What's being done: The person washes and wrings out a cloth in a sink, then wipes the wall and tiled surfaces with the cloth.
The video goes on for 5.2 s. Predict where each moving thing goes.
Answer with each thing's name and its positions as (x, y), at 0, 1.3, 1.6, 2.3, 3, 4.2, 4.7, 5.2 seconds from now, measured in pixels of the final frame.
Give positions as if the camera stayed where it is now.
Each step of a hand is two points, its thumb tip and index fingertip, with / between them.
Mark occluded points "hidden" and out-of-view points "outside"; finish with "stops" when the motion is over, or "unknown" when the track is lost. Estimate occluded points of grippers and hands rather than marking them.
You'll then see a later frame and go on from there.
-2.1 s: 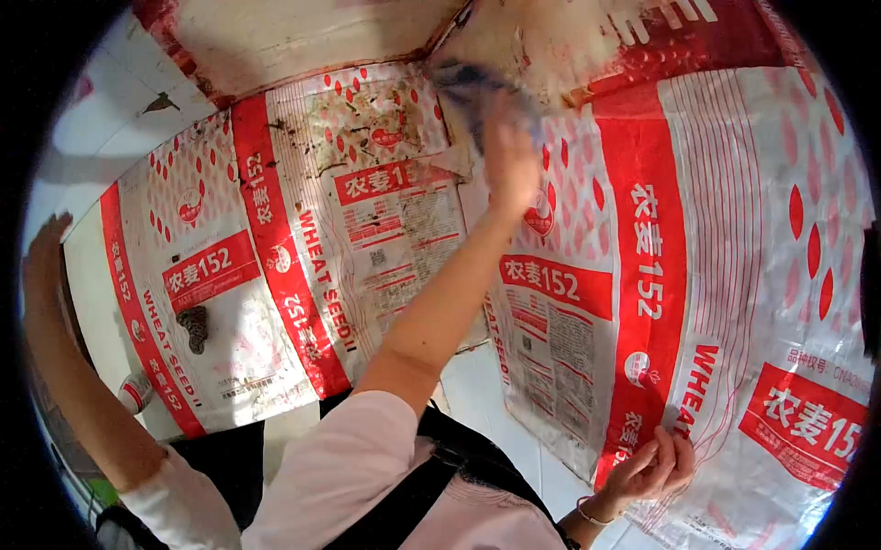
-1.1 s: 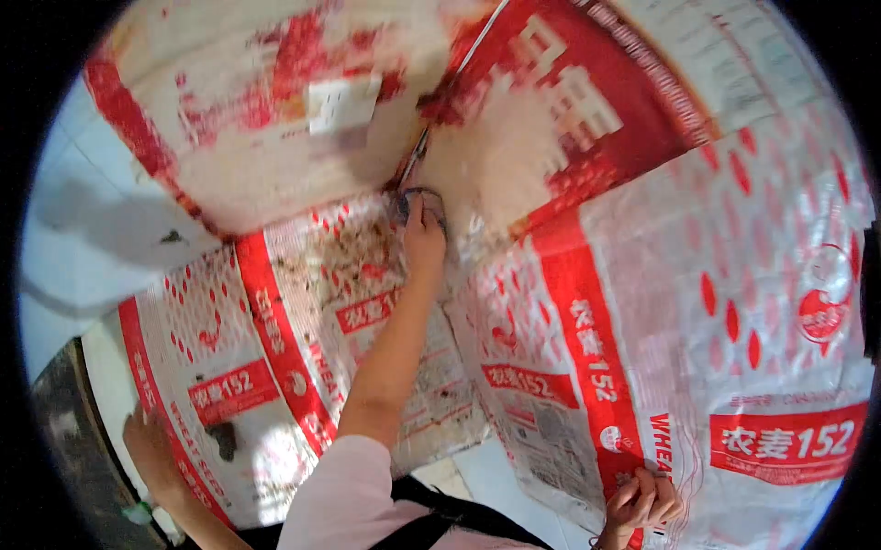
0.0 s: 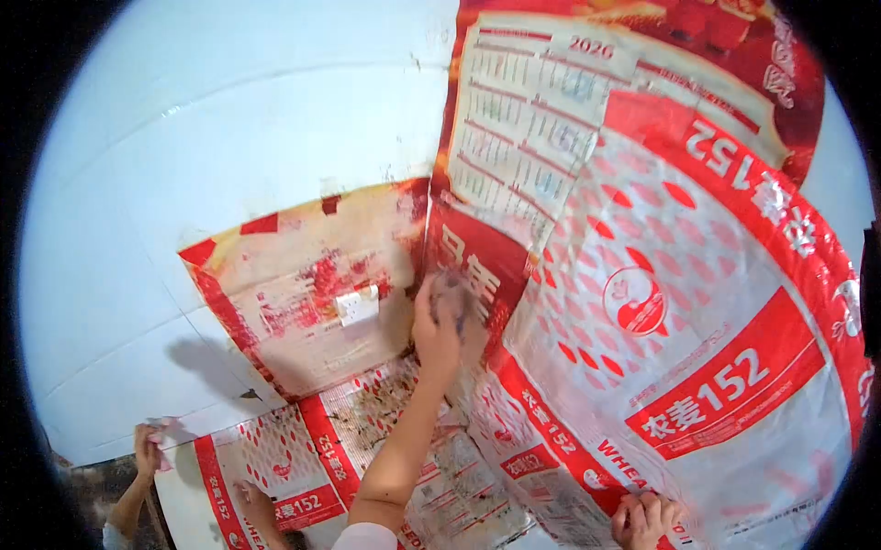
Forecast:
purple-grey patterned cloth: (452, 296) hidden outside (450, 439) (382, 218) (391, 268) (378, 323) (409, 326)

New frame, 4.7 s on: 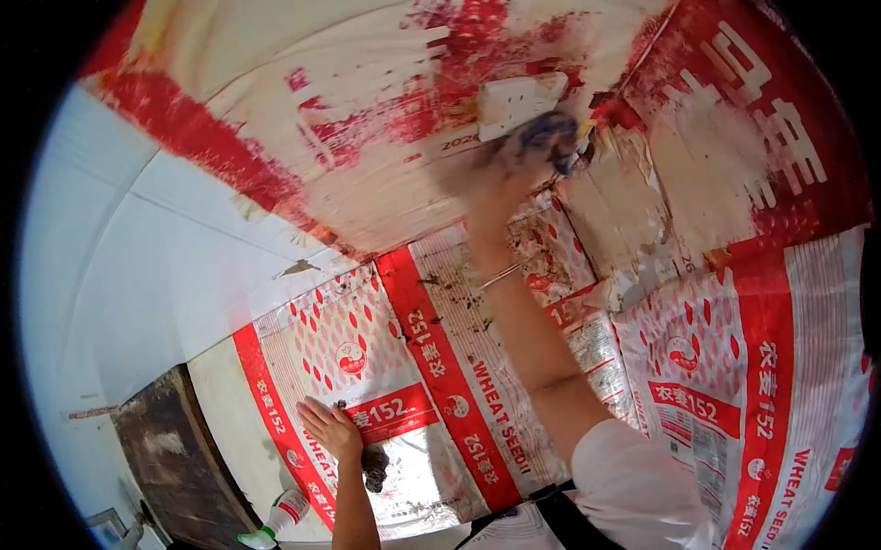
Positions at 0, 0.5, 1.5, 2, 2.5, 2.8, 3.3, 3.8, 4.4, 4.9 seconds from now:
purple-grey patterned cloth: (544, 144) (575, 157) (363, 266) (238, 159) (400, 302) (331, 151) hidden hidden hidden hidden
left hand: (333, 404)/(306, 395) (333, 404)/(306, 395) (332, 402)/(303, 393) (328, 403)/(299, 394) (331, 404)/(301, 395) (339, 407)/(306, 394) (371, 409)/(347, 386) (373, 413)/(356, 390) (336, 415)/(326, 392) (170, 365)/(126, 291)
right hand: (502, 141)/(545, 126) (538, 156)/(563, 140) (347, 267)/(372, 247) (245, 132)/(215, 89) (401, 286)/(392, 284) (348, 2)/(340, 5) unknown

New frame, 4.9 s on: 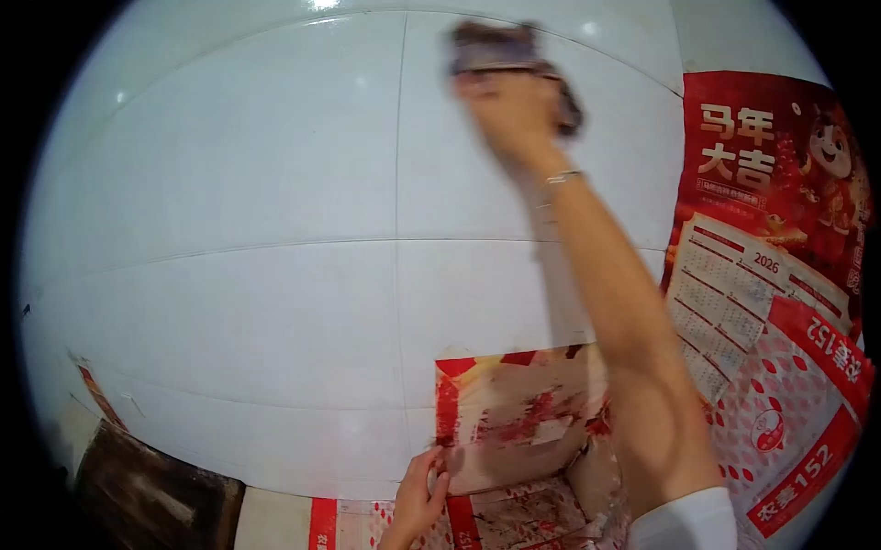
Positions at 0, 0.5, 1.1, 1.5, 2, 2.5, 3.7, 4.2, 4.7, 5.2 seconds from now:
purple-grey patterned cloth: (512, 69) (360, 75) (683, 124) (476, 47) (670, 175) (553, 292) hidden (626, 110) (591, 284) (572, 95)
left hand: (446, 471)/(438, 445) (446, 479)/(444, 458) (433, 499)/(438, 489) (489, 487)/(495, 477) (478, 510)/(483, 503) (491, 542)/(498, 536) unknown
right hand: (466, 84)/(483, 78) (305, 119)/(306, 83) (652, 89)/(679, 93) (443, 64)/(449, 33) (653, 167)/(665, 151) (537, 303)/(555, 272) unknown

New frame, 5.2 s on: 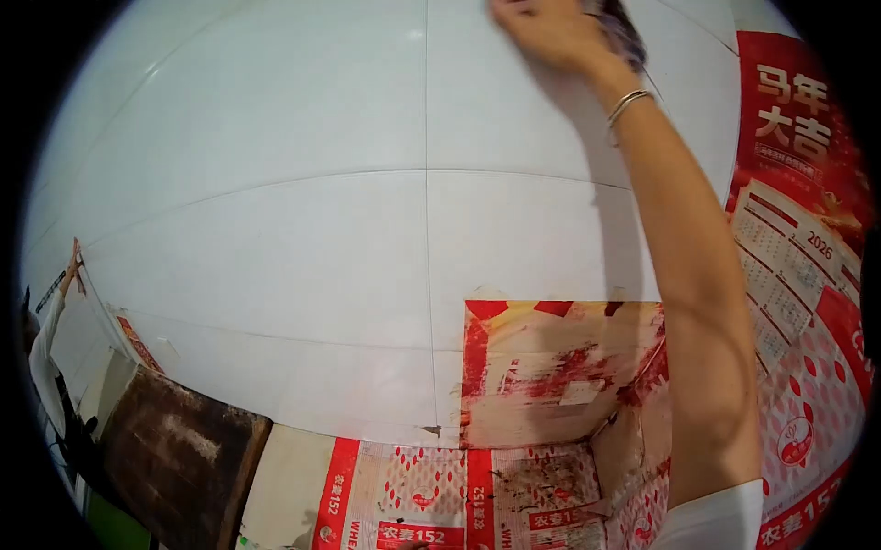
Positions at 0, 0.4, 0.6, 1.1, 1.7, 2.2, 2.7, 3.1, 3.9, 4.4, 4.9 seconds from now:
purple-grey patterned cloth: (608, 25) (665, 76) (691, 105) (726, 157) (516, 282) (650, 249) (562, 278) (367, 152) (432, 482) outside hidden

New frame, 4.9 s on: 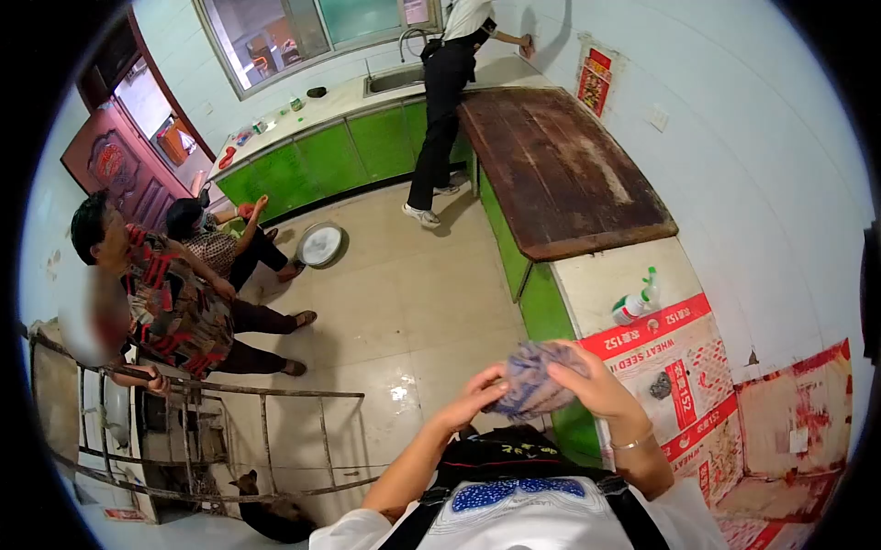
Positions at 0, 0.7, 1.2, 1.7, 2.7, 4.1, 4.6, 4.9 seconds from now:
purple-grey patterned cloth: (534, 379) (323, 234) (297, 191) (299, 125) (366, 56) (411, 82) (417, 88) (407, 88)
left hand: (507, 386)/(514, 363) (312, 226)/(315, 222) (285, 185)/(292, 183) (290, 120)/(299, 118) (366, 55)/(365, 55) (417, 82)/(416, 84) (407, 91)/(406, 92) (404, 88)/(402, 91)
right hand: (553, 363)/(544, 342) (443, 189)/(438, 198) (383, 123)/(379, 132) (359, 107)/(355, 107) (373, 70)/(372, 73) (416, 77)/(416, 82) (434, 57)/(438, 60) (434, 60)/(437, 64)

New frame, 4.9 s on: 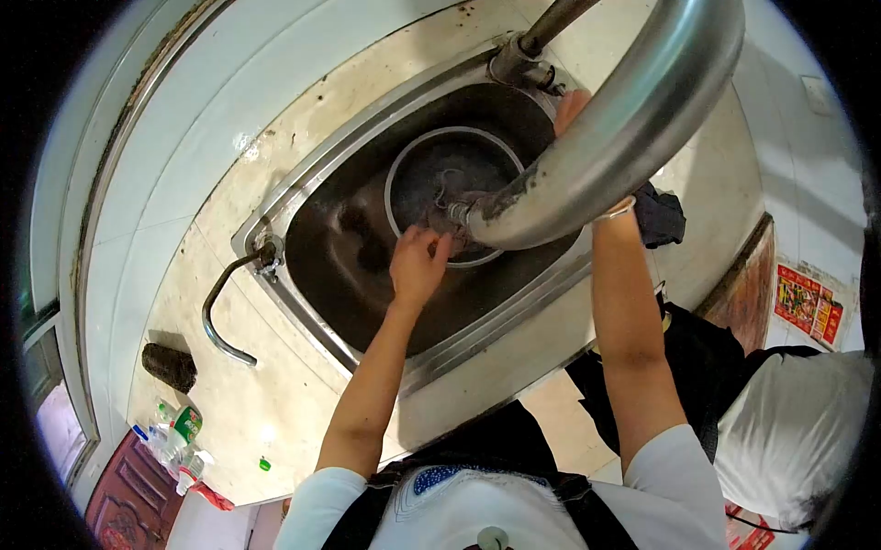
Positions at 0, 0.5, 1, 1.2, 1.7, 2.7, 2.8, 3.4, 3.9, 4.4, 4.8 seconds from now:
purple-grey patterned cloth: (447, 220) (448, 191) (497, 230) (493, 241) (407, 281) (397, 306) (400, 290) (502, 189) (435, 186) (463, 208) (443, 236)
round metal bowl: (456, 195) (456, 195) (456, 195) (456, 195) (455, 200) (487, 173) (470, 177) (477, 182) stops
left hand: (447, 237)/(437, 243) (441, 203)/(439, 178) (529, 254)/(512, 254) (505, 237)/(490, 238) (404, 274)/(419, 298) (442, 343)/(430, 308) (447, 320)/(442, 288) (520, 226)/(512, 207) (456, 186)/(438, 175) (477, 174)/(481, 171) (447, 179)/(434, 167)
right hand: (571, 88)/(577, 102) (492, 204)/(488, 199) (500, 198)/(480, 196) (479, 229)/(471, 223) (508, 201)/(517, 197) (542, 185)/(549, 182) (525, 189)/(538, 181) (511, 178)/(507, 175) (477, 196)/(442, 189) (477, 195)/(466, 174) (461, 196)/(437, 182)

